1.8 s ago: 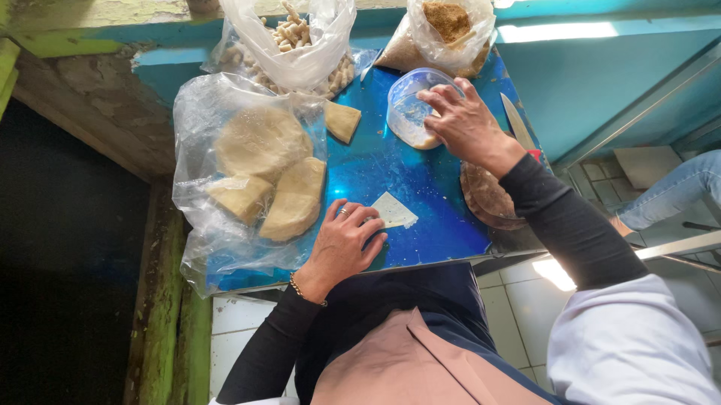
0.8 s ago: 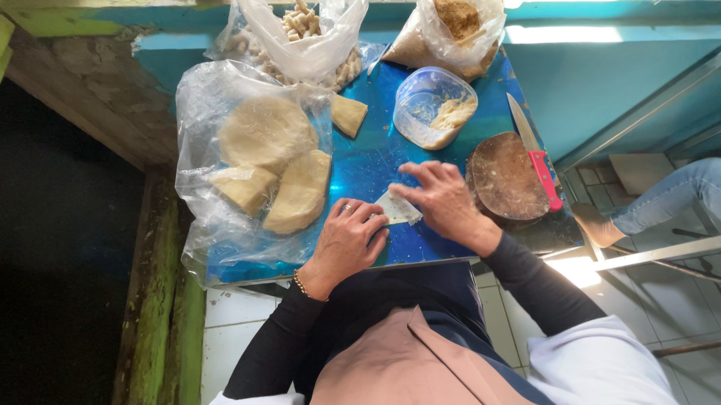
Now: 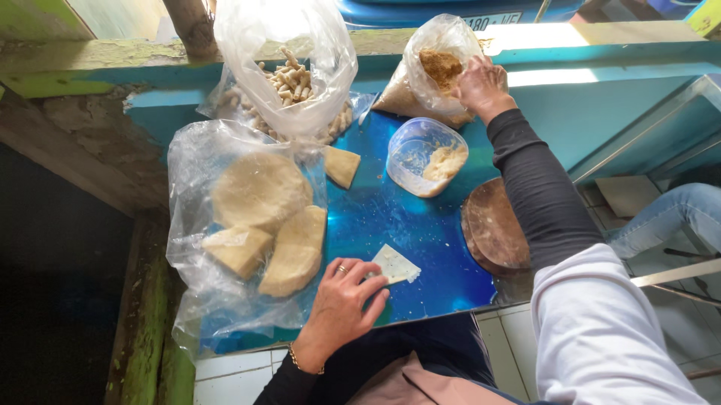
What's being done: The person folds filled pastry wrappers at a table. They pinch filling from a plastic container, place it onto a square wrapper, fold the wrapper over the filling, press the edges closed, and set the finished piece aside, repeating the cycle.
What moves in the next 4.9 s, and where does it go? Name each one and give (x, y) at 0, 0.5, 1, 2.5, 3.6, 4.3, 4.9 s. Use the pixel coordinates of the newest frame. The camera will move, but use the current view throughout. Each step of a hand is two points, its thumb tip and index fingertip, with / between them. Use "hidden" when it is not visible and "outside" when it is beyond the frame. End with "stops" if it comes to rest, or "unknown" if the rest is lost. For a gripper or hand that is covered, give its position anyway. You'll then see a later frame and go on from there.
small plastic spoon: (454, 85) (456, 84) (461, 92) (459, 186) hidden hidden hidden
left hand: (385, 294)/(383, 284) (389, 304)/(388, 292) (376, 284)/(375, 277) (371, 281)/(377, 270) (370, 269)/(363, 257) (375, 265)/(369, 265) (381, 276)/(382, 272)
right hand: (454, 95)/(465, 91) (475, 67)/(469, 72) (492, 89)/(485, 93) (500, 194)/(490, 187) (410, 267)/(416, 262) (402, 270)/(402, 253) (392, 277)/(391, 269)

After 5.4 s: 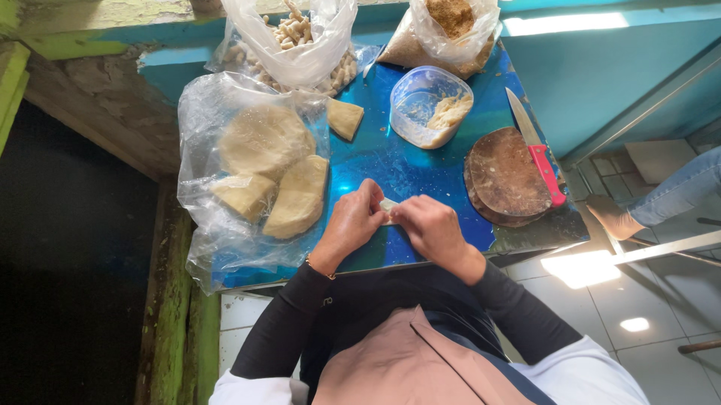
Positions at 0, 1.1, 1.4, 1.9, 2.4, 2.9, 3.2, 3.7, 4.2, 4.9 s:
thin triangular pastry wrapper: (389, 210) (392, 206) (383, 203) (385, 194) hidden hidden hidden hidden hidden hidden
thin triangular pastry wrapper: hidden hidden hidden hidden hidden hidden hidden (366, 80) (388, 204) (394, 208)
left hand: (384, 213)/(376, 198) (384, 212)/(382, 209) (383, 210)/(377, 197) (381, 197)/(377, 194) (378, 188)/(384, 200) (383, 194)/(382, 201) (382, 193)/(384, 202) (378, 194)/(378, 198) (376, 208)/(379, 202) (389, 224)/(382, 221)
right hand: (397, 221)/(396, 214) (393, 215)/(395, 203) (393, 207)/(394, 202) (390, 210)/(386, 185) (463, 9)/outside (347, 127)/(353, 119) (356, 115)/(356, 112) (370, 68)/(371, 69) (421, 218)/(402, 209) (451, 127)/(448, 126)

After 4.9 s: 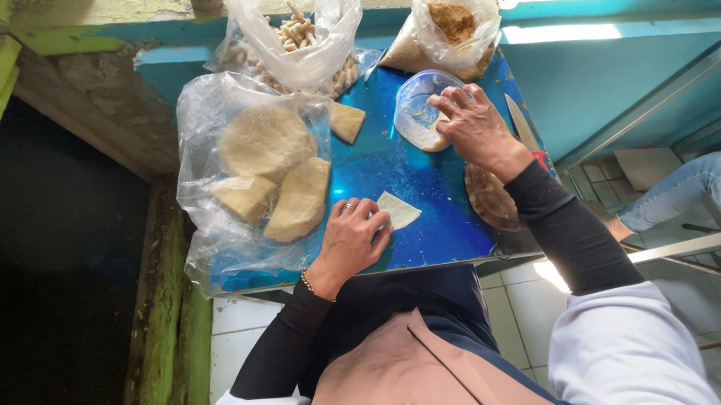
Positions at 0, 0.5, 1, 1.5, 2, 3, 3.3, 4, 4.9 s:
small plastic spoon: hidden hidden hidden hidden hidden (465, 41) (427, 160) (406, 203) (416, 202)
left hand: (389, 227)/(382, 224) (385, 225)/(382, 222) (383, 224)/(381, 222) (384, 225)/(382, 223) (383, 233)/(381, 229) (382, 232)/(379, 228) (372, 220)/(372, 213) (382, 227)/(392, 212) (388, 227)/(387, 219)
right hand: (451, 132)/(448, 131) (425, 189)/(404, 180) (419, 179)/(394, 170) (441, 143)/(442, 140) (464, 40)/(470, 39) (492, 36)/(487, 38) (454, 143)/(450, 150) (423, 197)/(420, 190) (437, 201)/(435, 196)

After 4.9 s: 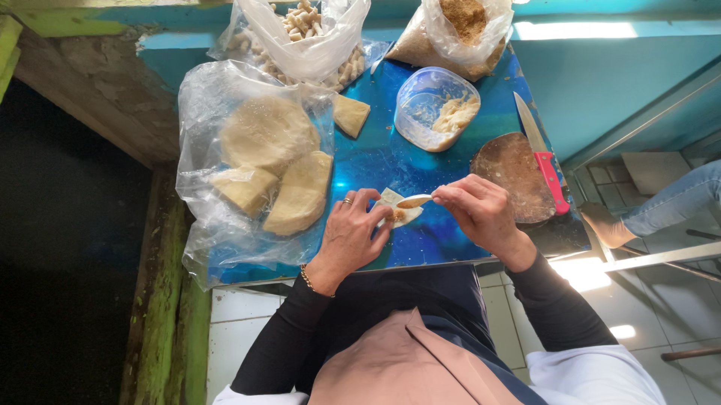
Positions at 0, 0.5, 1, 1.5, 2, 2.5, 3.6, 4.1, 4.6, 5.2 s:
small plastic spoon: (418, 200) (488, 27) (469, 33) stops
thin triangular pastry wrapper: (400, 209) (400, 209) (400, 209) (393, 210) (391, 211) (393, 208) (389, 203) (387, 198) stops
left hand: (389, 223)/(388, 215) (392, 229)/(394, 212) (372, 215)/(368, 212) (370, 215)/(363, 214) (373, 220)/(361, 219) (387, 218)/(379, 207) (381, 205)/(376, 197) (382, 205)/(380, 204) (385, 207)/(380, 201) (385, 199)/(384, 198)
right hand: (439, 199)/(438, 194) (534, 20)/(526, 26) (436, 165)/(437, 170) (413, 211)/(419, 200) (410, 206)/(415, 195) (408, 221)/(405, 208) (394, 212)/(393, 207) (389, 205)/(392, 199) (391, 204)/(394, 197) (393, 196)/(397, 195)

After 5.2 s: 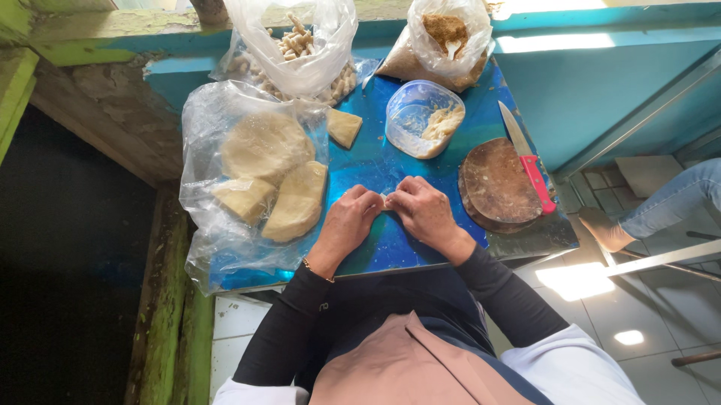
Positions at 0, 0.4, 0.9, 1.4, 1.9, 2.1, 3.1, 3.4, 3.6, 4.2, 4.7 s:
thin triangular pastry wrapper: (385, 202) (381, 196) (380, 189) hidden hidden hidden hidden hidden hidden hidden hidden
thin triangular pastry wrapper: hidden hidden hidden hidden hidden hidden hidden (350, 114) (351, 103) (385, 179) (380, 172)
thin triangular pastry wrapper: hidden hidden hidden hidden hidden hidden hidden (350, 114) (351, 103) (385, 179) (380, 172)
left hand: (381, 207)/(379, 206) (376, 198)/(375, 197) (374, 186)/(370, 190) (375, 190)/(377, 204) (372, 187)/(373, 203) (372, 188)/(372, 203) (371, 189)/(373, 206) (374, 192)/(374, 207) (372, 192)/(372, 207) (369, 168)/(381, 166) (373, 177)/(370, 150)
right hand: (389, 204)/(392, 203) (394, 200)/(387, 195) (381, 201)/(378, 178) (341, 3)/outside (343, 129)/(348, 125) (345, 131)/(348, 126) (347, 123)/(350, 122) (351, 100)/(354, 100) (355, 79)/(358, 80) (387, 175)/(384, 166) (396, 179)/(385, 164)

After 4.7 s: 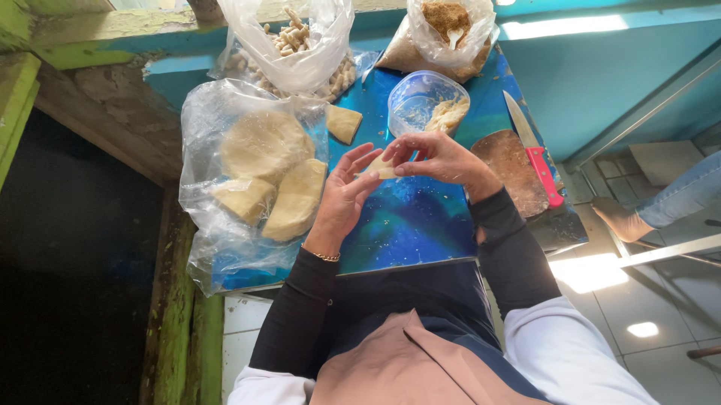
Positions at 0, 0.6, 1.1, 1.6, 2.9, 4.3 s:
thin triangular pastry wrapper: (382, 168) (381, 164) (388, 172) (387, 162) (401, 206) (405, 199)
thin triangular pastry wrapper: (382, 168) (381, 164) (384, 169) (379, 158) (365, 164) (418, 215)
left hand: (375, 173)/(371, 145) (370, 171)/(367, 145) (389, 168)/(382, 177) (365, 166)/(365, 170) (346, 162)/(348, 166) (406, 218)/(407, 213)
right hand: (398, 174)/(387, 159) (398, 174)/(394, 162) (388, 168)/(388, 165) (404, 143)/(393, 136) (444, 220)/(425, 217) (440, 200)/(435, 193)

